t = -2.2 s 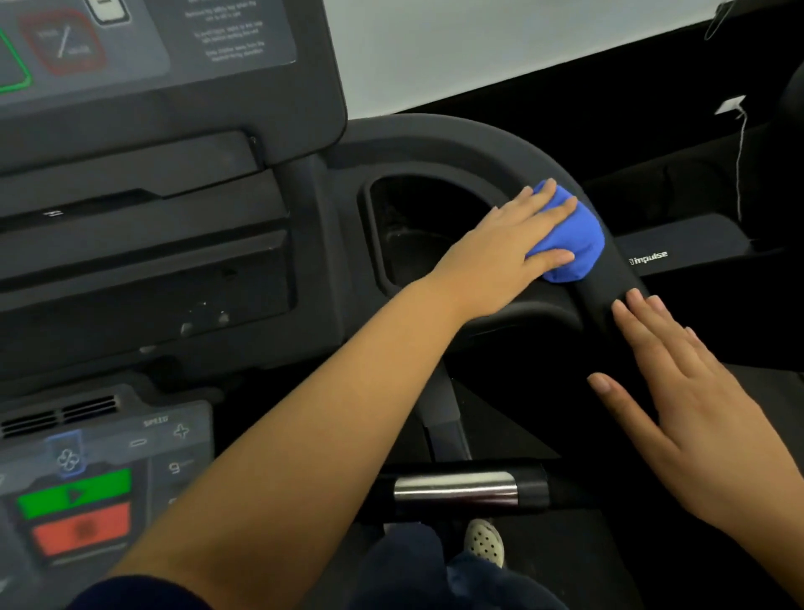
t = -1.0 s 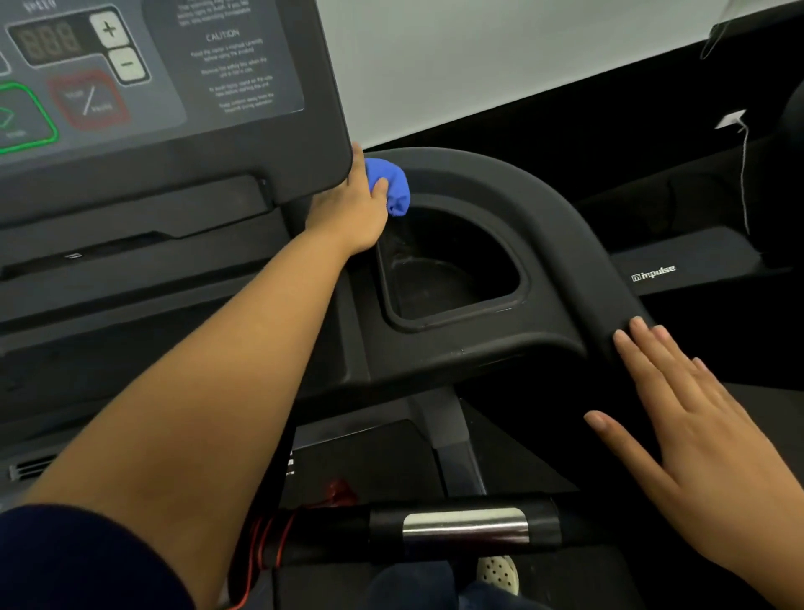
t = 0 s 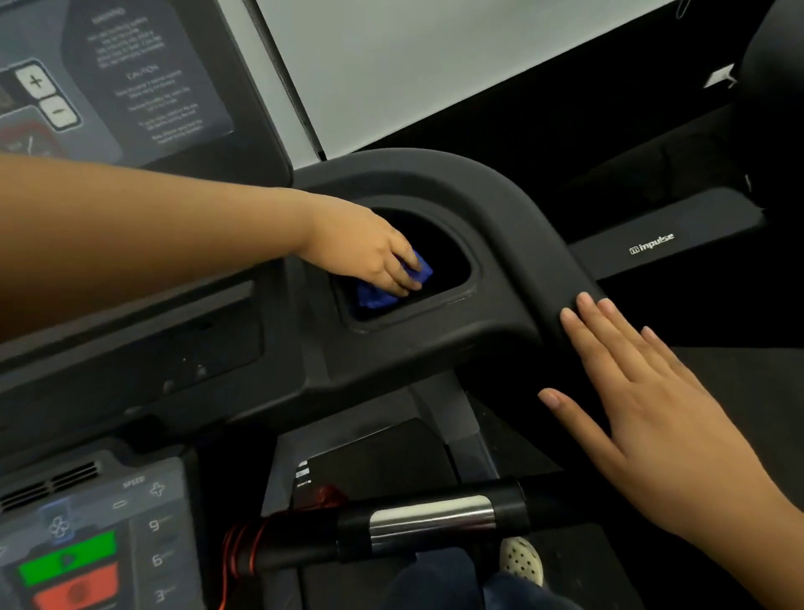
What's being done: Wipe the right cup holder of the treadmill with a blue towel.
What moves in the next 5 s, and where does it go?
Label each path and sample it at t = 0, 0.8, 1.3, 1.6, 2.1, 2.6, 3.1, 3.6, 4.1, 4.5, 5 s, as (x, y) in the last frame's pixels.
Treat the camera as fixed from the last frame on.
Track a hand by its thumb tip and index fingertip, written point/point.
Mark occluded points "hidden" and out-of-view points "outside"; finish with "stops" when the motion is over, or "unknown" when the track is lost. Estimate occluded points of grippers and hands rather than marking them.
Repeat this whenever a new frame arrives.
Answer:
blue towel: (392, 284) (374, 285) (395, 308) (447, 268) (398, 351) (351, 373) (405, 261) (374, 243) (366, 244) (359, 245) (382, 230)
left hand: (369, 260)/(405, 281) (370, 273)/(361, 266) (388, 284)/(384, 311) (427, 239)/(434, 260) (358, 376)/(385, 332) (359, 415)/(285, 311) (311, 363)/(289, 316) stops
right hand: (548, 391)/(565, 315) (549, 397)/(565, 313) (545, 401)/(564, 313) (548, 401)/(564, 316) (502, 396)/(523, 302) (394, 380)/(328, 353) (435, 238)/(387, 231) (430, 280)/(456, 274) unknown

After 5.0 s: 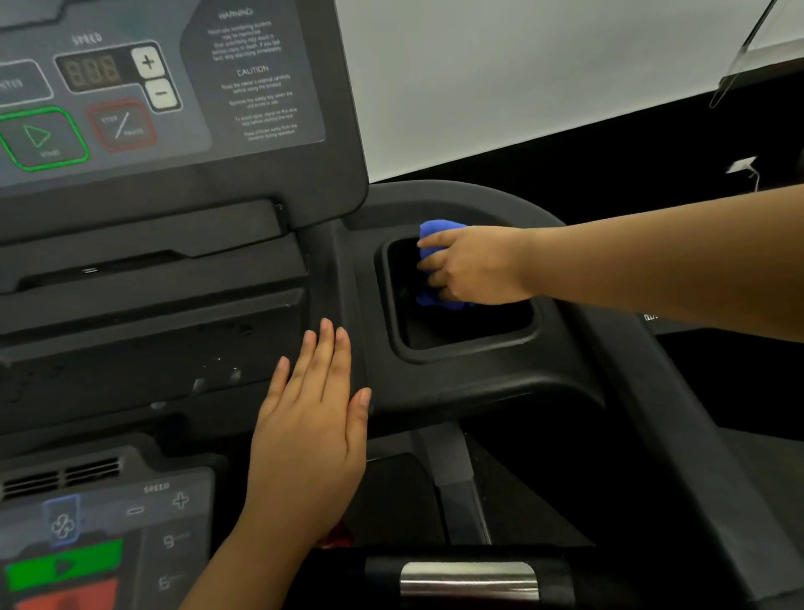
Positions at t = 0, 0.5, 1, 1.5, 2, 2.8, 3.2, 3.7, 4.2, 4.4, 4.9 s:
blue towel: (436, 258) (498, 257) (489, 320) (409, 288) (411, 301) (411, 341) (418, 383) (445, 378) (393, 252) (420, 268) (410, 273)
left hand: (359, 386)/(336, 335) (359, 387)/(338, 334) (358, 384)/(337, 337) (360, 380)/(340, 343) (358, 386)/(339, 342) (358, 384)/(340, 339) (370, 391)/(352, 313) (455, 431)/(461, 350) (367, 271)/(383, 234) (397, 284)/(418, 273) (415, 306)/(441, 290)
right hand: (457, 283)/(449, 283) (497, 308)/(494, 312) (453, 322)/(456, 330) (423, 284)/(414, 282) (419, 316)/(410, 290) (423, 377)/(411, 326) (435, 443)/(398, 372) (537, 364)/(546, 302) (542, 361)/(552, 301) stops

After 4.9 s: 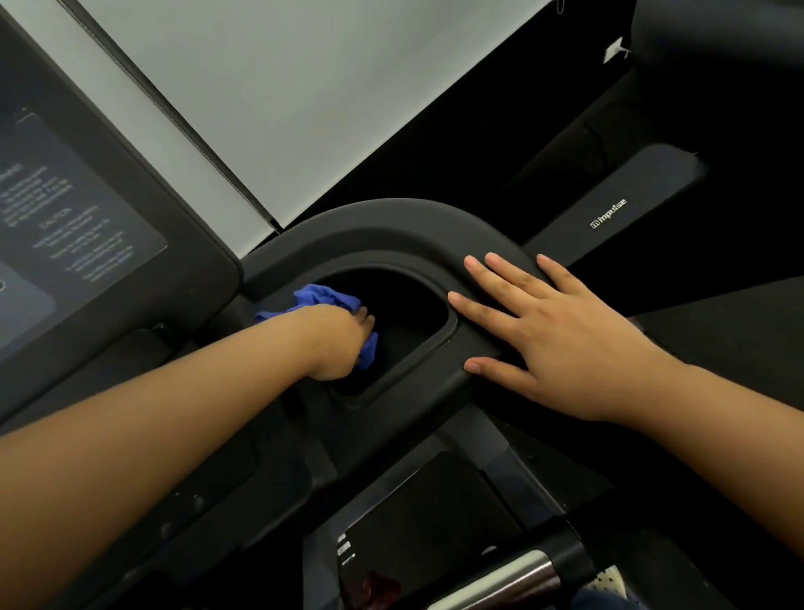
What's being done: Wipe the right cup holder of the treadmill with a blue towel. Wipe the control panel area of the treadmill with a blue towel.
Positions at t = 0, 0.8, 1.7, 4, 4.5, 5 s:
blue towel: (333, 314) (374, 345) (284, 433) (347, 349) (348, 349) (311, 358)
left hand: (350, 344)/(371, 314) (364, 335)/(367, 329) (283, 481)/(292, 471) unknown
right hand: (469, 356)/(459, 292) (471, 365)/(454, 290) (471, 364)/(457, 295) (314, 319)/(309, 331) (314, 331)/(313, 342) (296, 363)/(297, 322)

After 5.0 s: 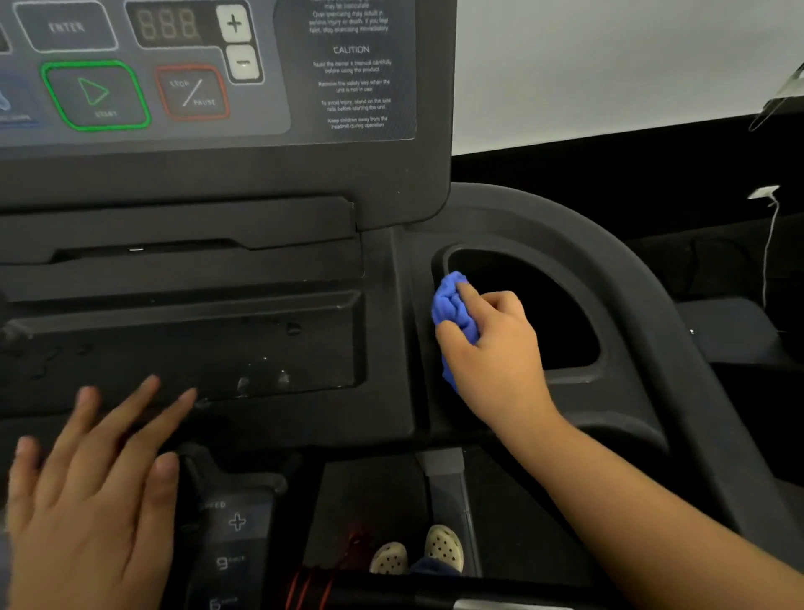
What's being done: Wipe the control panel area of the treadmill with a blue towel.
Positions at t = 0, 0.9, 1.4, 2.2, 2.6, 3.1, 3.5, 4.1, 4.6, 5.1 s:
blue towel: (452, 317) (397, 353) (348, 373) (122, 412) (22, 479) (188, 419) (154, 416) outside outside (247, 319)
left hand: (164, 443)/(185, 392) (335, 441)/(350, 409) (208, 451)/(212, 412) outside outside outside outside (12, 529)/(16, 515) (36, 505)/(35, 457) (37, 507)/(44, 443)
right hand: (443, 314)/(454, 276) (389, 441)/(385, 371) (339, 405)/(341, 345) (132, 398)/(98, 402) (48, 505)/outside (201, 433)/(188, 393) (183, 426)/(145, 410) outside (6, 366)/outside (268, 344)/(256, 305)

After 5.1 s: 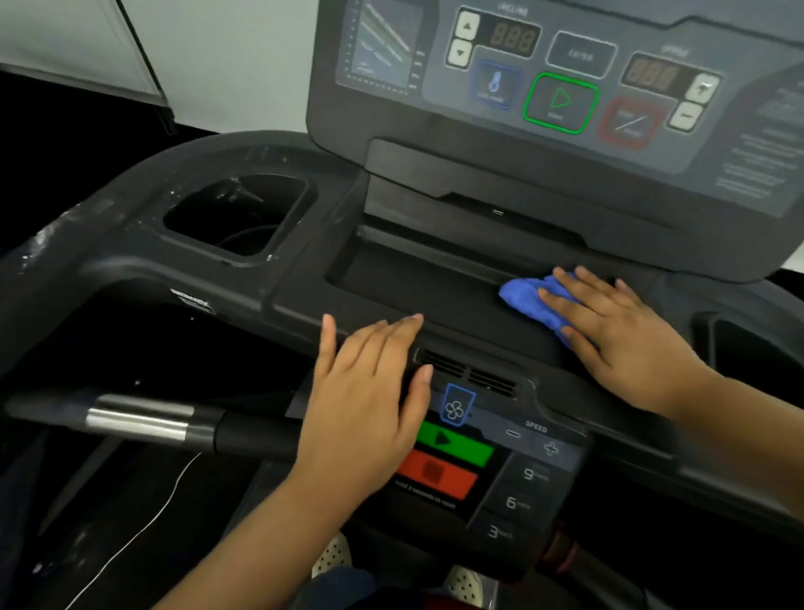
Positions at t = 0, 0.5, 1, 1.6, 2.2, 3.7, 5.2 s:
blue towel: (540, 299) (664, 305) (652, 308) (560, 281) (601, 321) (318, 235) (453, 313)
left hand: (424, 366)/(414, 323) (428, 367)/(417, 326) (427, 369)/(414, 331) (426, 372)/(412, 330) (428, 372)/(418, 329) (428, 371)/(416, 325) (458, 380)/(411, 315)
right hand: (565, 327)/(542, 291) (660, 325)/(685, 309) (662, 287)/(647, 314) (546, 307)/(569, 265) (637, 340)/(590, 313) (344, 249)/(321, 233) (518, 345)/(473, 319)

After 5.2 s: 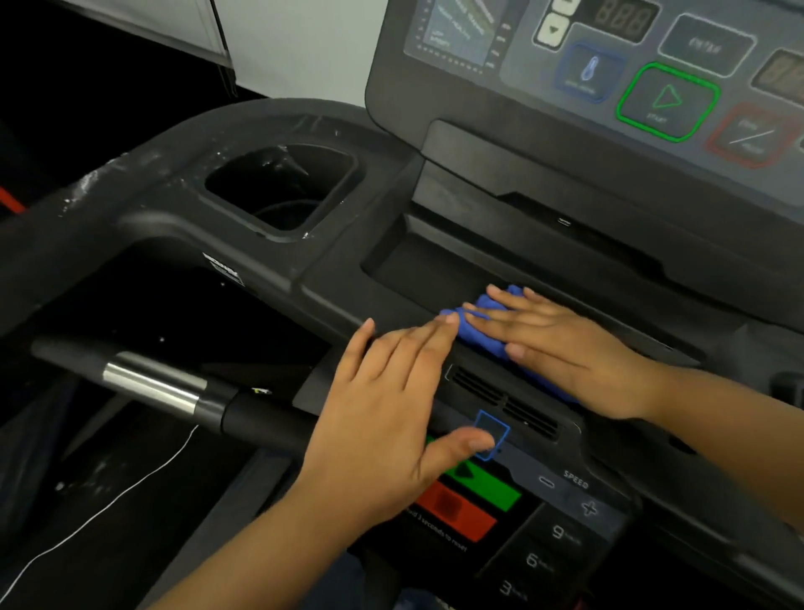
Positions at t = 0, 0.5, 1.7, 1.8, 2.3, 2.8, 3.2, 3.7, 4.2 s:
blue towel: (492, 327) (346, 215) (585, 402) (552, 377) (415, 263) (629, 348) (724, 357) (723, 351) (596, 383)
left hand: (492, 411)/(446, 322) (488, 407)/(434, 306) (475, 385)/(437, 324) (476, 381)/(437, 325) (461, 384)/(438, 328) (466, 388)/(435, 328) (470, 386)/(434, 331) (468, 392)/(434, 332) (476, 391)/(436, 335)
right hand: (563, 376)/(514, 337) (364, 224)/(343, 191) (617, 396)/(559, 358) (583, 359)/(526, 333) (443, 275)/(424, 237) (661, 357)/(634, 318) (736, 371)/(744, 344) (728, 371)/(724, 366) (621, 408)/(604, 371)

